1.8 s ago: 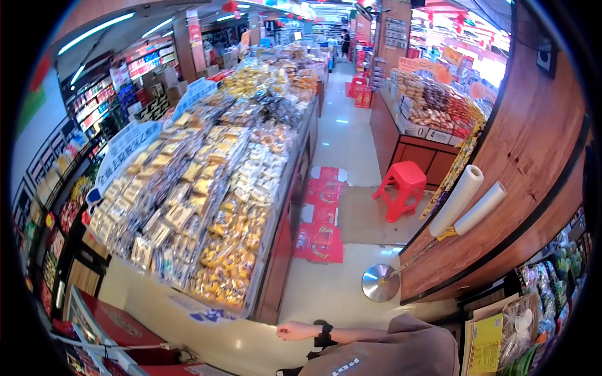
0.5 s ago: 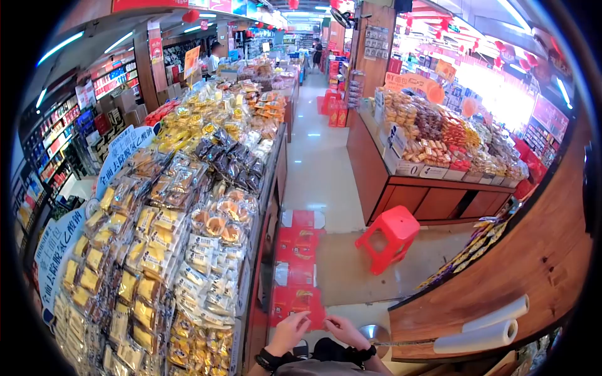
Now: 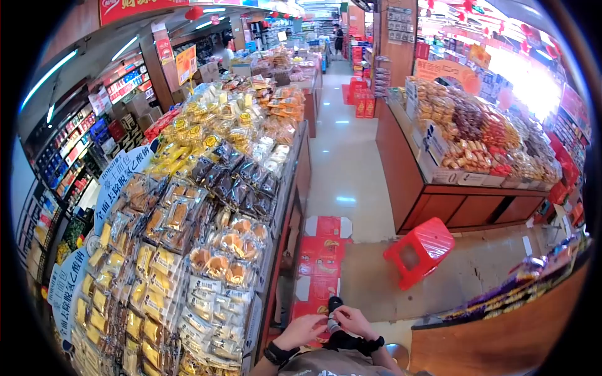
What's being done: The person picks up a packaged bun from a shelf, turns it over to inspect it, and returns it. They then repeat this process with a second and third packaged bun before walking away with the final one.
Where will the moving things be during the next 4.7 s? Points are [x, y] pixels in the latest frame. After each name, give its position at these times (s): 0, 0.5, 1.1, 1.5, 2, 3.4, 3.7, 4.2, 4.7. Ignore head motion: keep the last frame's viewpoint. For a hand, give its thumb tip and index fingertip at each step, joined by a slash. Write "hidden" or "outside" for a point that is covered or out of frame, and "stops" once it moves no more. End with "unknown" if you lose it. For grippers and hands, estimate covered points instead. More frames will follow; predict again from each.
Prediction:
white bun in clear wrapper: [271, 165] [271, 165] [271, 165] [271, 165] [272, 163] hidden hidden hidden [300, 168]
left hand: [326, 324]/[325, 314] [337, 244]/[337, 238] [313, 176]/[314, 175] [292, 163]/[288, 160] [282, 156]/[277, 151] [283, 147]/[276, 150] [284, 146]/[284, 151] [283, 156]/[279, 164] [292, 169]/[291, 172]
right hand: [336, 311]/[334, 310] [347, 245]/[344, 246] [330, 184]/[330, 187] [306, 163]/[305, 167] [294, 154]/[292, 157] [292, 137]/[289, 141] [292, 133]/[292, 140] [289, 134]/[290, 140] [292, 149]/[292, 153]

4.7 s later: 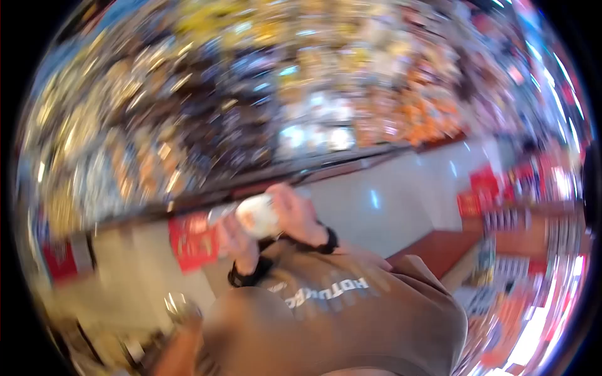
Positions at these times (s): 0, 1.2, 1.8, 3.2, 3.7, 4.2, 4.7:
white bun in clear wrapper: [258, 215] [113, 286] [90, 281] [48, 290] [40, 274] [33, 263] [31, 255]
left hand: [228, 215]/[231, 210] [107, 303]/[110, 299] [86, 296]/[87, 294] [47, 298]/[48, 297] unknown
right hand: [274, 193]/[269, 194] [100, 267]/[106, 271] [77, 268]/[87, 270] [41, 281]/[46, 283] [34, 265]/[38, 267] unknown

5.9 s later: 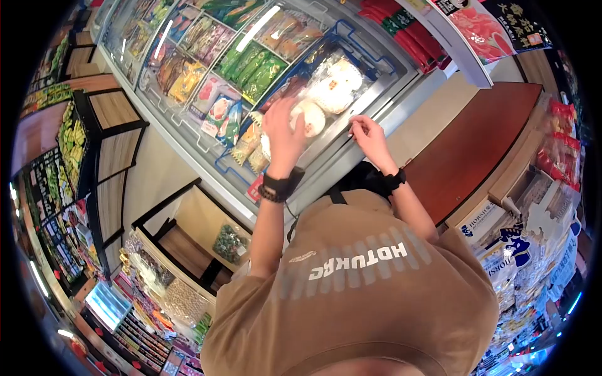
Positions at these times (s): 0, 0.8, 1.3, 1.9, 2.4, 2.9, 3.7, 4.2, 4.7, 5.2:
left hand: [302, 114]/[295, 96] [286, 146]/[279, 134] [284, 150]/[282, 133] [381, 262]/[385, 257] [385, 334]/[388, 335] [417, 345]/[418, 346] [434, 342]/[435, 343] [436, 351]/[435, 352] [440, 355]/[440, 355] [452, 354]/[452, 354]
right hand: [354, 120]/[350, 119] [369, 220]/[367, 216] [374, 247]/[374, 243] [378, 299]/[378, 294] [383, 331]/[385, 327] [407, 344]/[408, 341] [429, 343]/[431, 341] [434, 348]/[435, 346] [438, 352]/[438, 350] [450, 352]/[450, 350]

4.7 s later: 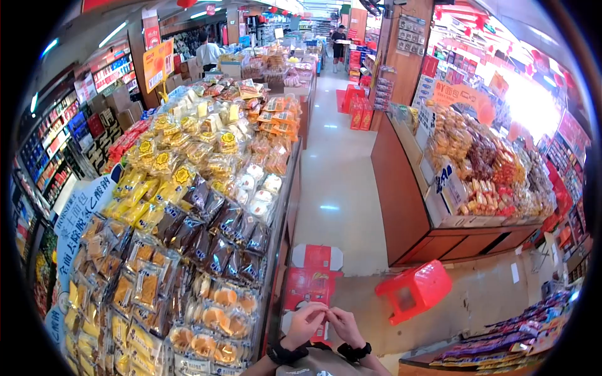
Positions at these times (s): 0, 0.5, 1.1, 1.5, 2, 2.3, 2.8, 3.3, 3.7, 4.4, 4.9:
white bun in clear wrapper: [255, 172] [255, 172] [255, 172] [255, 172] [254, 172] [255, 174] [257, 175] [277, 165] [297, 165] [314, 229] [327, 267]
left hand: [322, 312]/[326, 307] [304, 242]/[306, 238] [321, 202]/[322, 196] [307, 175]/[307, 172] [259, 171]/[254, 165] [257, 168]/[249, 163] [260, 166]/[251, 162] [276, 159]/[272, 165] [288, 158]/[289, 162] [310, 241]/[300, 255] [325, 275]/[318, 283]
right hand: [327, 311]/[324, 311] [309, 244]/[307, 246] [320, 212]/[321, 211] [319, 184]/[320, 187] [286, 183]/[285, 186] [271, 173]/[270, 180] [264, 170]/[263, 177] [281, 147]/[277, 155] [298, 147]/[295, 154] [312, 194]/[310, 201] [321, 242]/[319, 246]

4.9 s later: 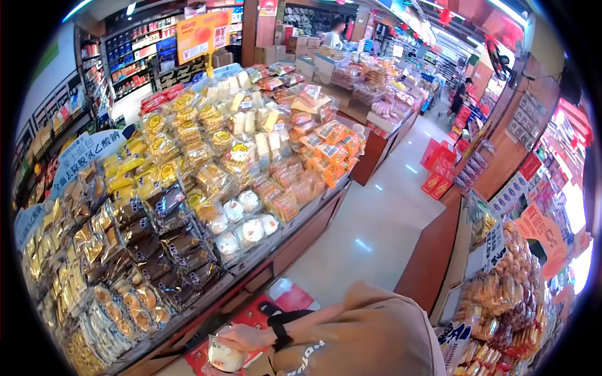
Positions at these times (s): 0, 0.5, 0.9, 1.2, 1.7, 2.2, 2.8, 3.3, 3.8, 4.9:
white bun in clear wrapper: [226, 352] outside outside outside hidden hidden hidden hidden hidden hidden
left hand: [215, 358]/[212, 354] outside outside outside unknown
right hand: [219, 340]/[221, 339] outside outside outside unknown

